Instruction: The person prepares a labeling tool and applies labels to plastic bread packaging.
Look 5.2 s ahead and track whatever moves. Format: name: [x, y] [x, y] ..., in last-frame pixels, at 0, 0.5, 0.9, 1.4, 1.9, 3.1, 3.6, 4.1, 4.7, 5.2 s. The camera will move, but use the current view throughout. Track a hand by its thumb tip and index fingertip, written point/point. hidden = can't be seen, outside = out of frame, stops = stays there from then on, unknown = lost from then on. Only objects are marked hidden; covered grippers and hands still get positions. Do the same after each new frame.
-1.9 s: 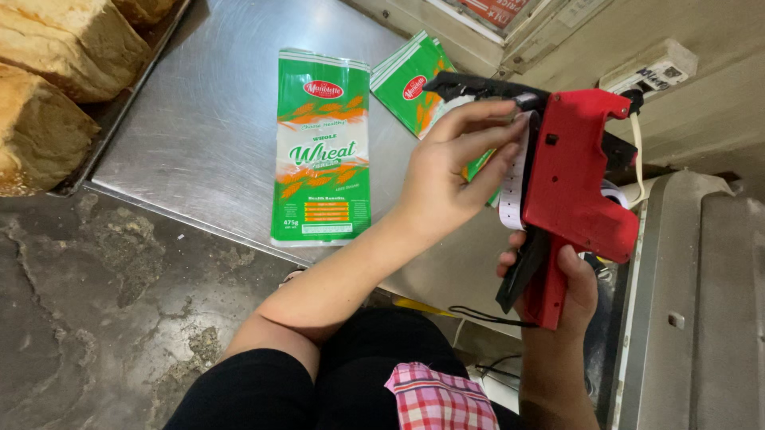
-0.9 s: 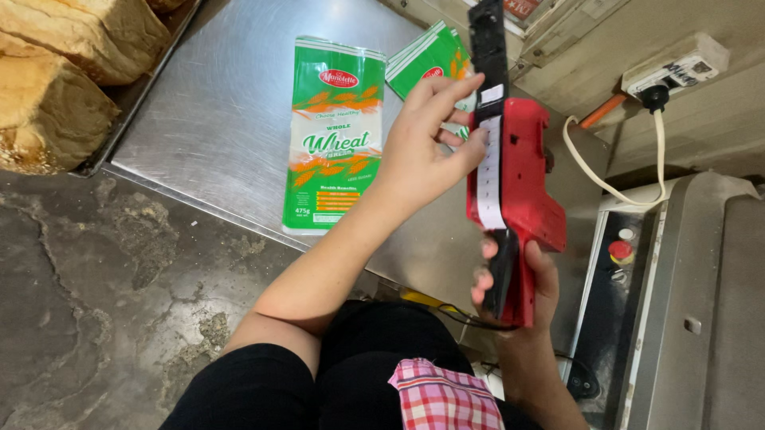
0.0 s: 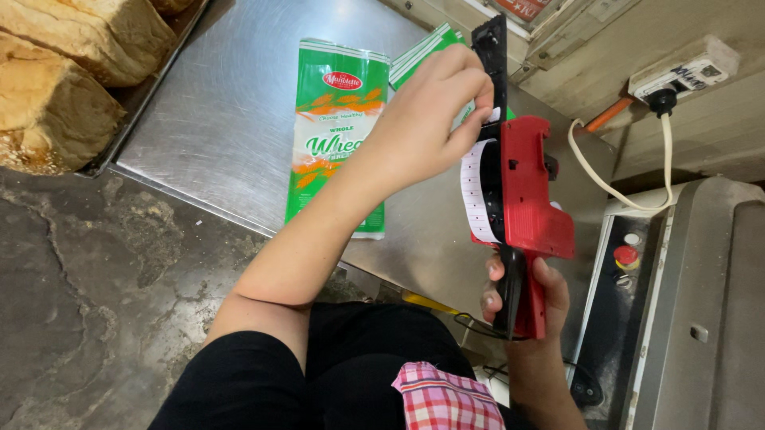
red price label gun: [518, 201] [521, 203] [518, 202] [508, 191] [501, 186] [476, 156] [478, 159] [472, 162] [476, 167] [468, 162]
small white label scrap: [494, 115] [498, 118] [447, 122] hidden hidden hidden hidden hidden hidden hidden
left hand: [486, 115]/[478, 103] [489, 117]/[488, 109] [441, 124]/[435, 116] [240, 242]/[242, 245] [259, 206]/[252, 206] [425, 137]/[438, 90] [455, 159]/[454, 113] [450, 179]/[454, 134] [452, 211]/[460, 161] [433, 177]/[446, 140]
right hand: [548, 262]/[500, 242] [546, 262]/[500, 245] [545, 256]/[501, 240] [535, 258]/[506, 226] [518, 246]/[483, 225] [499, 212]/[457, 208] [507, 216]/[466, 215] [497, 222]/[452, 204] [495, 238]/[443, 202] [487, 226]/[446, 218]

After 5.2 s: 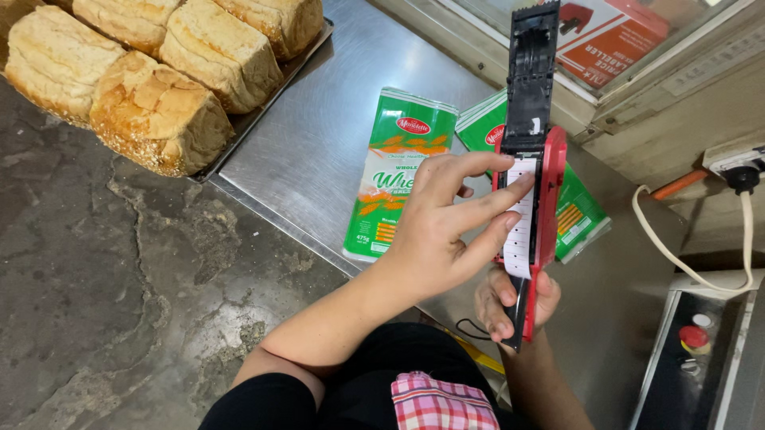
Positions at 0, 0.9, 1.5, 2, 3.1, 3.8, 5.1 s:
red price label gun: [534, 213] [523, 206] [507, 213] [503, 218] [510, 271] [471, 305] [464, 310]
left hand: [505, 218]/[522, 186] [503, 216]/[515, 169] [488, 224]/[490, 169] [483, 225]/[386, 110] [417, 267]/[421, 213] [373, 270]/[394, 233] [375, 261]/[391, 226]
right hand: [550, 276]/[509, 263] [547, 273]/[501, 269] [535, 281]/[490, 269] [528, 280]/[485, 278] [495, 311]/[485, 297] [452, 343]/[440, 334] [470, 331]/[460, 289]

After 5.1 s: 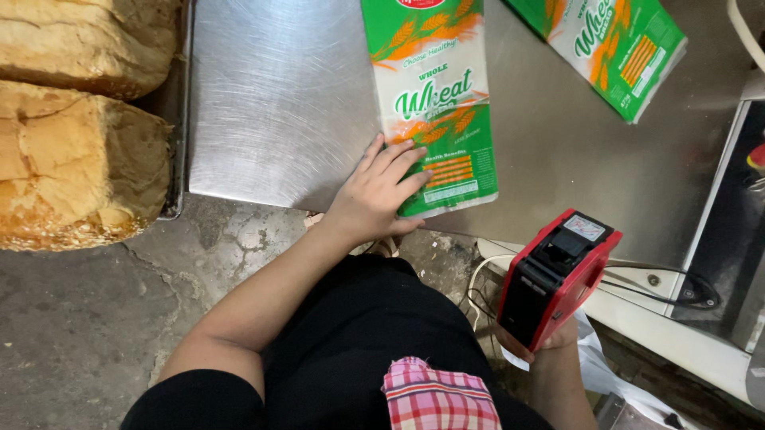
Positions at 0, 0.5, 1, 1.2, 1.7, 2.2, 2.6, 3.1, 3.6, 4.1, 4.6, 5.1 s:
red price label gun: [558, 281] [554, 282] [527, 236] [526, 229] [535, 220] [549, 202] [580, 244] [583, 239] [588, 255] [574, 232] [575, 234] [613, 218]
small white label scrap: hidden hidden hidden hidden hidden [532, 117] [561, 172] [604, 268] [576, 260] [580, 260] hidden hidden
left hand: [416, 222]/[425, 176] [414, 228]/[424, 178] [467, 235]/[470, 195] [481, 206]/[481, 178] [506, 198]/[504, 176] [494, 188]/[508, 125] [562, 284]/[564, 232] [576, 272]/[579, 271] [550, 268]/[551, 267] [565, 260]/[573, 251] [560, 248]/[557, 247] [342, 236]/[343, 219]
right hand: [574, 312]/[543, 246] [572, 314]/[548, 240] [515, 309]/[511, 253] [496, 290]/[498, 252] [499, 277]/[494, 239] [550, 274]/[517, 242] [584, 306]/[544, 251] [580, 321]/[544, 234] [587, 314]/[554, 218] [570, 312]/[538, 238] [570, 315]/[530, 254] [609, 300]/[569, 282]

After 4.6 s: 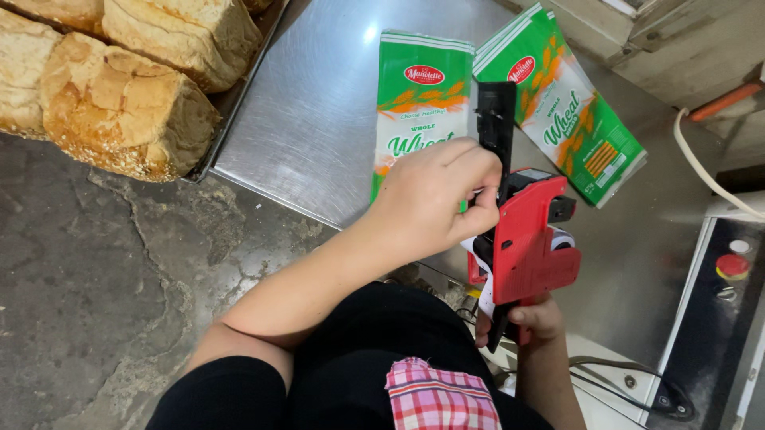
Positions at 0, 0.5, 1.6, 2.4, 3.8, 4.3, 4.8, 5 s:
red price label gun: [524, 247] [558, 245] [550, 255] [551, 264] [563, 243] [548, 226] [549, 237] [549, 246]
left hand: [490, 200]/[483, 187] [336, 208]/[340, 198] [494, 283]/[481, 261] [479, 282]/[481, 255] [407, 254]/[406, 251] [508, 266]/[487, 284] [501, 213]/[485, 213] [497, 241]/[507, 214]
right hand: [514, 318]/[488, 265] [553, 320]/[521, 301] [540, 315]/[520, 252] [524, 335]/[519, 258] [553, 313]/[516, 281] [525, 288]/[501, 247] [522, 306]/[497, 276] [516, 316]/[493, 278]

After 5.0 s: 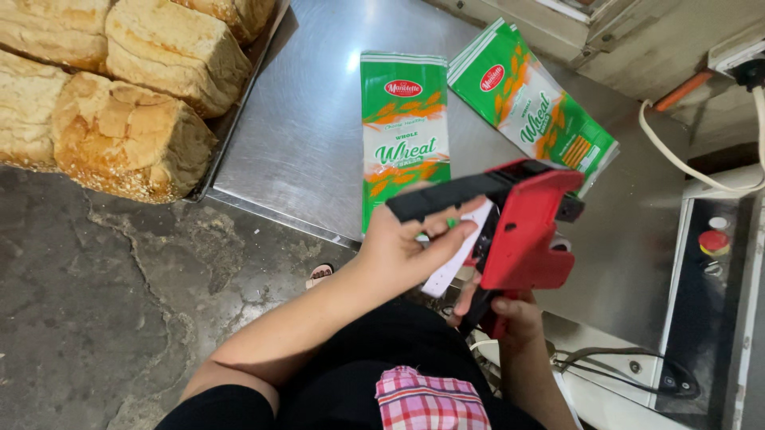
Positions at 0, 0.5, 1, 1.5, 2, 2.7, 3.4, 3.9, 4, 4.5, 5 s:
red price label gun: [521, 235] [530, 246] [522, 256] [518, 261] [515, 239] [512, 216] [503, 213] [503, 214] [503, 213] [494, 213] [513, 243]
left hand: [466, 231]/[471, 205] [468, 264]/[481, 237] [453, 268]/[468, 247] [444, 274]/[453, 259] [460, 245]/[460, 225] [479, 232]/[486, 213] [471, 224]/[479, 207] [473, 218]/[473, 206] [470, 221]/[474, 204] [448, 256]/[449, 192] [392, 231]/[406, 203]
right hand: [499, 306]/[475, 272] [497, 316]/[473, 274] [495, 321]/[478, 272] [487, 323]/[471, 286] [499, 317]/[467, 282] [526, 279]/[476, 270] [515, 276]/[467, 262] [508, 279]/[463, 258] [507, 280]/[463, 260] [489, 272]/[452, 266] [495, 284]/[487, 262]

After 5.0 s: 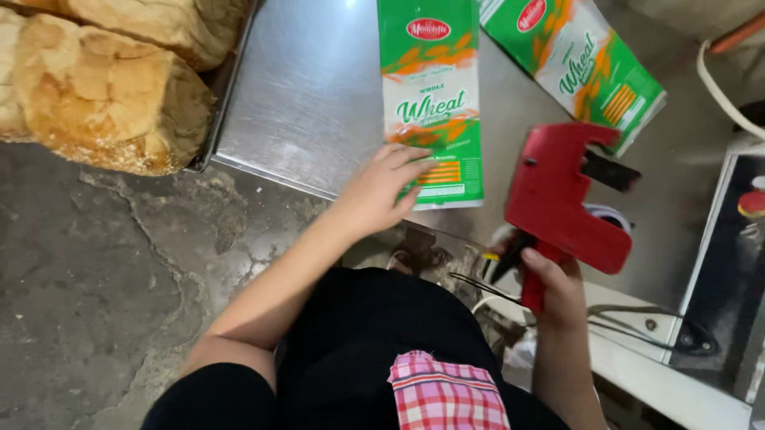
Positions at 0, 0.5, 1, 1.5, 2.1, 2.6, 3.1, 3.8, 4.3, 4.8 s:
red price label gun: [556, 209] [543, 242] [540, 260] [487, 258] [543, 257] [541, 263] [477, 241] [531, 263] [500, 253] [534, 256]
left hand: [418, 193]/[434, 162] [410, 220]/[421, 186] [410, 215]/[420, 180] [410, 213]/[420, 184] [420, 210]/[424, 201] [425, 189]/[423, 181] [410, 183]/[424, 176] [424, 206]/[423, 201] [419, 171]/[416, 167] [425, 202]/[420, 197]
right hand: [533, 254]/[523, 228] [526, 292]/[509, 293] [523, 320]/[517, 280] [476, 296]/[487, 274] [514, 297]/[508, 289] [525, 313]/[503, 293] [458, 281]/[463, 272] [536, 316]/[505, 313] [481, 292]/[478, 280] [515, 309]/[503, 301]

